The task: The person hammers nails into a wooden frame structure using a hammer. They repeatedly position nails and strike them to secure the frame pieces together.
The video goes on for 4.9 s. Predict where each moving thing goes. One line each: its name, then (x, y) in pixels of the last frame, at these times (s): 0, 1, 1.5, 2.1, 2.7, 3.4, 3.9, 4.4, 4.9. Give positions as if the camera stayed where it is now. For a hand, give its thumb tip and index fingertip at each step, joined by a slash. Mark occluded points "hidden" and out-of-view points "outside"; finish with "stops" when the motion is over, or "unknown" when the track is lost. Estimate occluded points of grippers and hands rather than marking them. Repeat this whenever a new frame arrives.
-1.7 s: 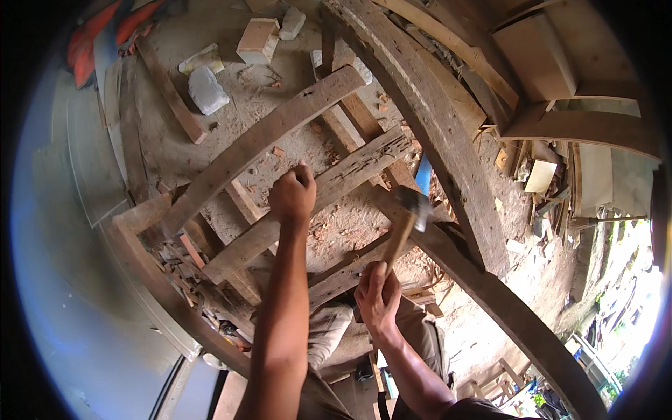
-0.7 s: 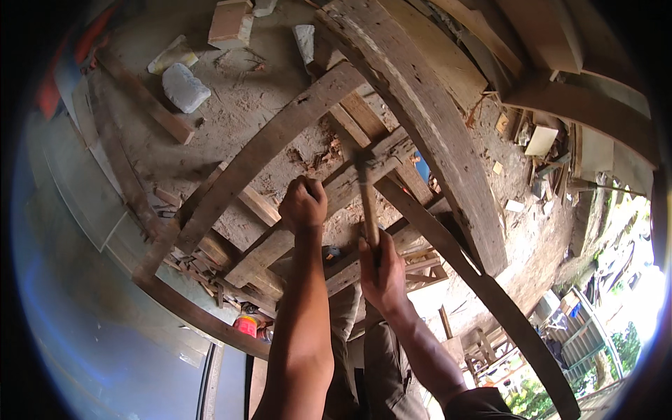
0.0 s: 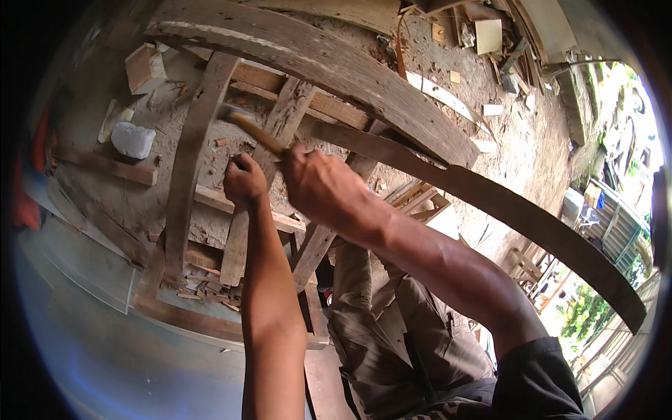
claw hammer with wooden handle: (262, 136) (318, 136) (334, 150) (340, 174) (286, 136) (344, 165) (283, 106) (277, 81) (367, 197)
left hand: (241, 154)/(242, 164) (246, 154)/(250, 163) (246, 157)/(251, 167) (240, 152)/(244, 160) (235, 150)/(242, 159) (270, 192)/(235, 191) (278, 177)/(236, 178) (280, 180)/(238, 176) (352, 279)/(348, 273)
right hand: (288, 167)/(302, 163) (326, 161)/(334, 172) (337, 177)/(341, 187) (334, 195)/(337, 196) (307, 165)/(320, 166) (360, 189)/(376, 194) (309, 130)/(320, 115) (306, 103)/(317, 93) (386, 225)/(396, 209)

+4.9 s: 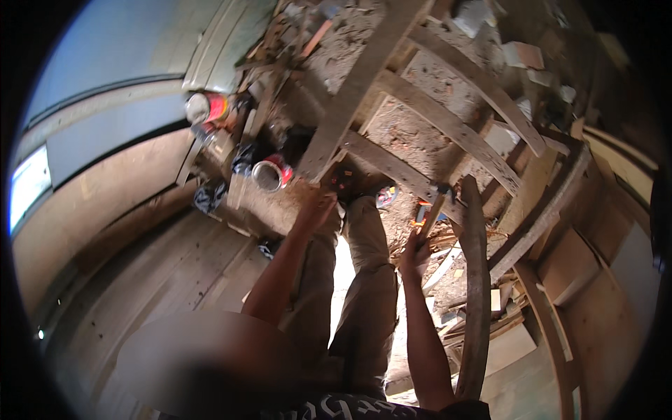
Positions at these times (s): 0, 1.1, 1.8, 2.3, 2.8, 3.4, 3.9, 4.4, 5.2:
claw hammer with wooden handle: (432, 215) (337, 205) (344, 208) (342, 206) (345, 208) (343, 208) (344, 211) (342, 211) (336, 211)
open black plastic bag: (297, 143) (297, 143) (304, 151) (307, 152) (304, 154) (312, 155) (311, 139) (311, 151) (297, 155)
left hand: (333, 198)/(334, 194) (309, 144)/(311, 145) (309, 140)/(305, 135) (306, 145)/(306, 146) (310, 150)/(313, 149) (308, 144)/(306, 142) (307, 126)/(308, 117) (310, 138)/(304, 140) (294, 167)/(297, 169)
right hand: (412, 232)/(413, 238) (329, 226)/(337, 234) (336, 232)/(344, 236) (335, 226)/(343, 233) (338, 232)/(347, 236) (337, 229)/(345, 235) (338, 232)/(345, 236) (336, 232)/(344, 236) (328, 231)/(337, 239)

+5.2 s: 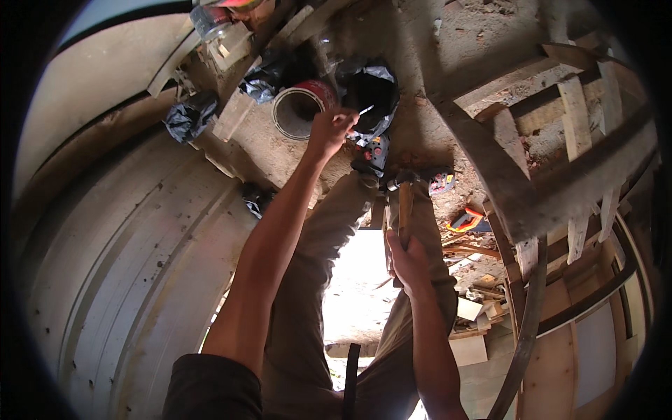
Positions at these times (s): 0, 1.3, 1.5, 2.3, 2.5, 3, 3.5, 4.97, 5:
claw hammer with wooden handle: (404, 208) (469, 295) (469, 299) (492, 283) (498, 286) (521, 289) (555, 263) (541, 263) (543, 260)
metal nail: (365, 110) hidden hidden (577, 256) (578, 255) (575, 258) hidden hidden hidden
left hand: (357, 116)/(358, 119) (510, 317)/(509, 293) (546, 275)/(538, 263) (573, 244)/(572, 239) (572, 245)/(572, 239) (565, 247)/(569, 249) stops
right hand: (386, 234)/(393, 248) (447, 316)/(436, 314) (453, 318)/(439, 317) (495, 301)/(467, 300) (499, 302)/(478, 300) (520, 306)/(502, 306) (552, 273)/(539, 267) (544, 264)/(527, 255) (544, 262)/(528, 254)

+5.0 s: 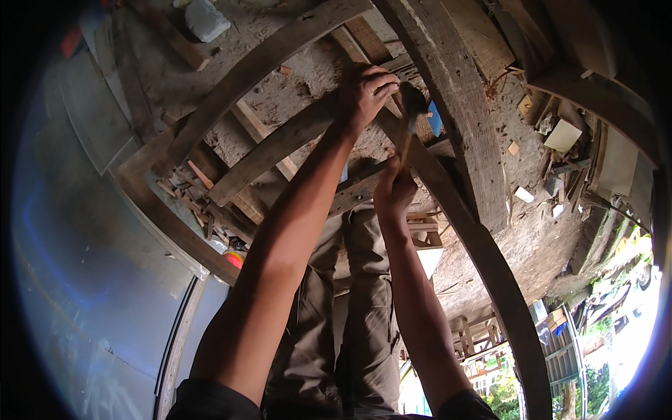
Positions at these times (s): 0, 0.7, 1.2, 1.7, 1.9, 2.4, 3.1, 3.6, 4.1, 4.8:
claw hammer with wooden handle: (406, 136) (399, 127) (408, 142) (407, 142) (401, 133) (413, 161) (420, 163) (409, 140) (412, 153) (403, 128)
left hand: (396, 86)/(395, 79) (395, 86)/(396, 78) (308, 86)/(303, 84) (294, 102)/(292, 114) stops
right hand: (392, 157)/(388, 169) (384, 152)/(384, 161) (398, 166)/(384, 175) (392, 164)/(379, 177) (388, 156)/(373, 168) (388, 174)/(371, 181) (397, 173)/(378, 173) (390, 160)/(379, 177) (390, 163)/(377, 175) (388, 153)/(377, 166)

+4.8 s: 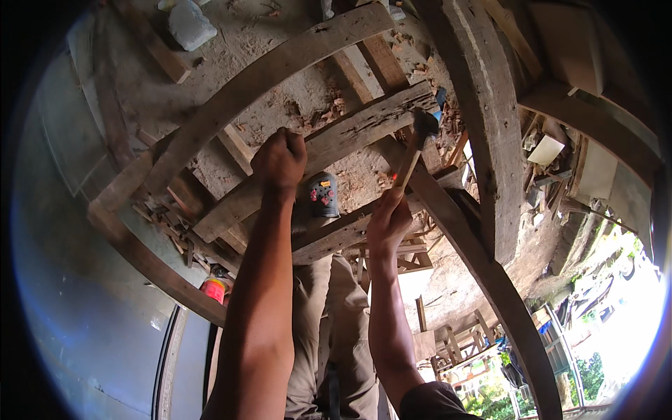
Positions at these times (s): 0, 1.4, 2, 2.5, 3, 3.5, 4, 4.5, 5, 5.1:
claw hammer with wooden handle: (411, 161) (428, 188) (414, 169) (420, 158) (434, 160) (427, 154) (435, 145) (428, 140) (419, 146) (435, 151)
right hand: (396, 189)/(381, 201) (408, 214)/(387, 221) (392, 196)/(391, 207) (396, 181)/(394, 193) (409, 184)/(397, 193) (408, 185)/(394, 197) (418, 177)/(412, 181) (420, 173)/(424, 183) (409, 183)/(417, 192) (418, 188)/(422, 195)

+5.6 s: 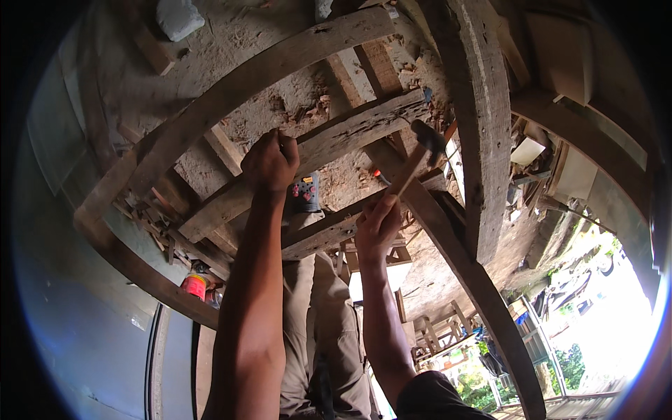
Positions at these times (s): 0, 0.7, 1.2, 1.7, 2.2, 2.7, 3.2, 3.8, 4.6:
claw hammer with wooden handle: (411, 168) (421, 193) (408, 179) (431, 227) (412, 175) (415, 201) (424, 207) (407, 194) (395, 160)
right hand: (387, 193)/(376, 204) (392, 209)/(380, 215) (382, 193)/(378, 198) (390, 217)/(380, 216) (388, 196)/(378, 209) (386, 195)/(375, 201) (383, 216)/(372, 217) (380, 209)/(370, 211) (380, 182)/(363, 198)

